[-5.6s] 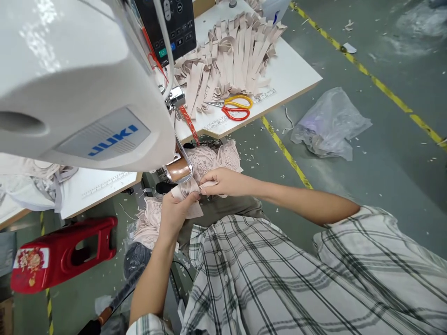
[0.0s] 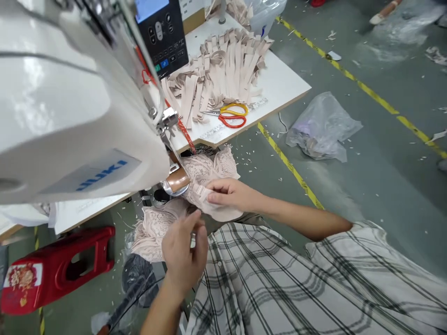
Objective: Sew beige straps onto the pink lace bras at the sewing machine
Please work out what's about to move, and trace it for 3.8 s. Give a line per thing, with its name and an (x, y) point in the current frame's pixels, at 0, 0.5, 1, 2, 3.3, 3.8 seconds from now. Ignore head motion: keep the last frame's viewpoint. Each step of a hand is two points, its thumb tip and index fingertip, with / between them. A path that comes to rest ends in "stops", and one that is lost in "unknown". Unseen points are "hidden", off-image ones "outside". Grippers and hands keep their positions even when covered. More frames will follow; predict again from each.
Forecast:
pink lace bra: (211, 186) (201, 182) (205, 177) (197, 190) (180, 206) (179, 211)
red and yellow scissors: (230, 114) (230, 114) (230, 114) (234, 168) (198, 215) (215, 204)
left hand: (206, 228)/(204, 209) (192, 201)/(196, 210) (191, 205)/(196, 214) (176, 202)/(182, 203) (172, 208)/(179, 213) (167, 209)/(173, 219)
right hand: (207, 198)/(208, 204) (199, 199)/(194, 199) (193, 205)/(190, 200) (235, 169)/(228, 158) (208, 216)/(198, 203) (220, 201)/(214, 193)

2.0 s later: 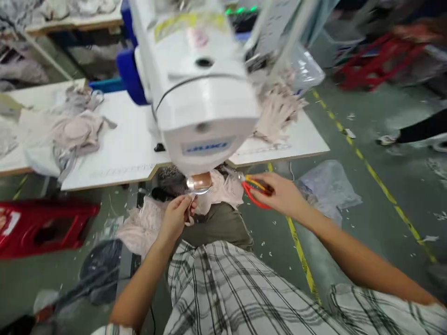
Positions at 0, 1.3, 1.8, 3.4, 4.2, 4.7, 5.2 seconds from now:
pink lace bra: (213, 194) (193, 203) (192, 206) (200, 189) (205, 188) stops
red and yellow scissors: (253, 186) (213, 214) (231, 211) (246, 142) stops
left hand: (192, 197)/(194, 201) (186, 202)/(189, 208) (182, 200)/(183, 211) (214, 220)/(196, 188) (201, 201)/(197, 181) stops
right hand: (250, 188)/(247, 178) (214, 220)/(207, 207) (229, 211)/(224, 203) (206, 180)/(208, 177) (199, 157)/(203, 162) (200, 157)/(203, 161) (203, 156)/(201, 156)

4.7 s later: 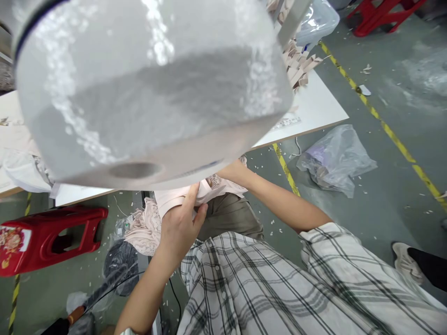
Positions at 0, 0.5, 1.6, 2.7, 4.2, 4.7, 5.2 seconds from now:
pink lace bra: (206, 189) (207, 187) (208, 187) (237, 200) (229, 204) (222, 180) (222, 180)
pink lace bra: hidden hidden hidden (152, 228) (152, 228) (156, 230) (163, 249)
left hand: (203, 204)/(195, 182) (203, 206)/(193, 183) (202, 207)/(187, 186) (218, 234)/(224, 213) (185, 205)/(183, 195) (155, 238)/(157, 238) (176, 243)/(179, 251)
right hand: (194, 153)/(198, 158) (197, 152)/(195, 152) (216, 170)/(215, 172) (236, 216)/(246, 224) (400, 170)/(350, 157) (258, 190)/(258, 184) (196, 257)/(199, 247)

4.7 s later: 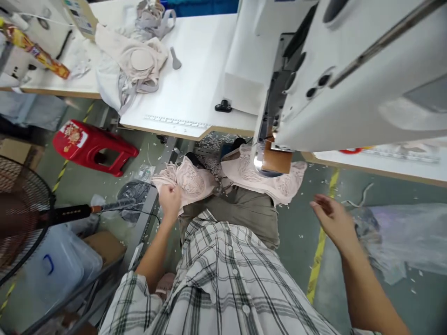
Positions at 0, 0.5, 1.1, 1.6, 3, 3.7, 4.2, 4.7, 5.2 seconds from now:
pink lace bra: (187, 181) (209, 195) (316, 208) hidden (310, 182) (308, 194) (310, 190) (314, 187) (322, 186)
beige strap: hidden hidden hidden hidden (290, 159) hidden hidden hidden (297, 150)
left hand: (181, 188)/(182, 189) (212, 199)/(208, 207) (289, 197)/(285, 195) outside/(413, 280) (268, 163)/(273, 152) (282, 171)/(288, 165) (281, 160)/(285, 159) (285, 158)/(288, 159) (269, 166)/(274, 162)
right hand: (309, 204)/(309, 199) (227, 220)/(228, 215) (424, 125)/(413, 129) unknown

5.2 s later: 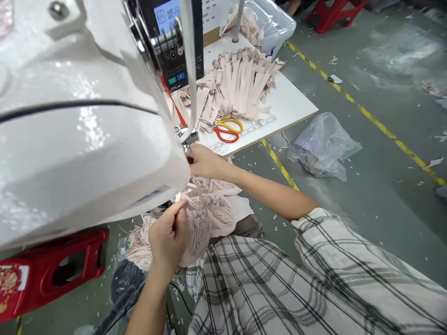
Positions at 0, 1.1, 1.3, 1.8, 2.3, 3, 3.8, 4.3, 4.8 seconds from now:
pink lace bra: (206, 216) (204, 214) (201, 216) (216, 213) (225, 217) (225, 227) (201, 217) stops
beige strap: (190, 186) (188, 192) (186, 188) (193, 174) (202, 185) (202, 188) hidden hidden hidden
left hand: (180, 211)/(185, 202) (173, 211)/(172, 200) (171, 209)/(168, 197) (192, 212)/(192, 198) (208, 212)/(207, 208) (208, 207)/(210, 212) (175, 211)/(177, 195) stops
right hand: (181, 168)/(180, 168) (175, 169)/(170, 169) (174, 169)/(170, 168) (193, 169)/(199, 171) (200, 176)/(207, 178) (199, 183)/(206, 184) (179, 168)/(177, 167) unknown

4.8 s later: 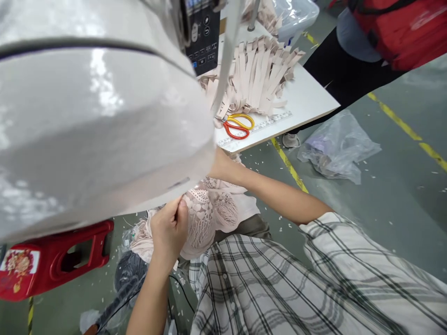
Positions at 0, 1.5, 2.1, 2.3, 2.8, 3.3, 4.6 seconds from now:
pink lace bra: (208, 212) (206, 209) (241, 246) (269, 249) (237, 220) (227, 215) (222, 244)
beige strap: hidden hidden (210, 183) (225, 189) (251, 181) (304, 172) (205, 221)
left hand: (182, 203)/(186, 190) (171, 205)/(176, 196) (233, 232)/(237, 215) (247, 239)/(256, 222) (210, 223)/(208, 227) (165, 208)/(163, 205) (199, 232)/(203, 232)
right hand: (190, 160)/(185, 157) (184, 159)/(182, 158) (208, 177)/(212, 176) (221, 179)/(228, 178) (256, 157)/(265, 158) (359, 135)/(360, 142) (214, 244)/(209, 247)

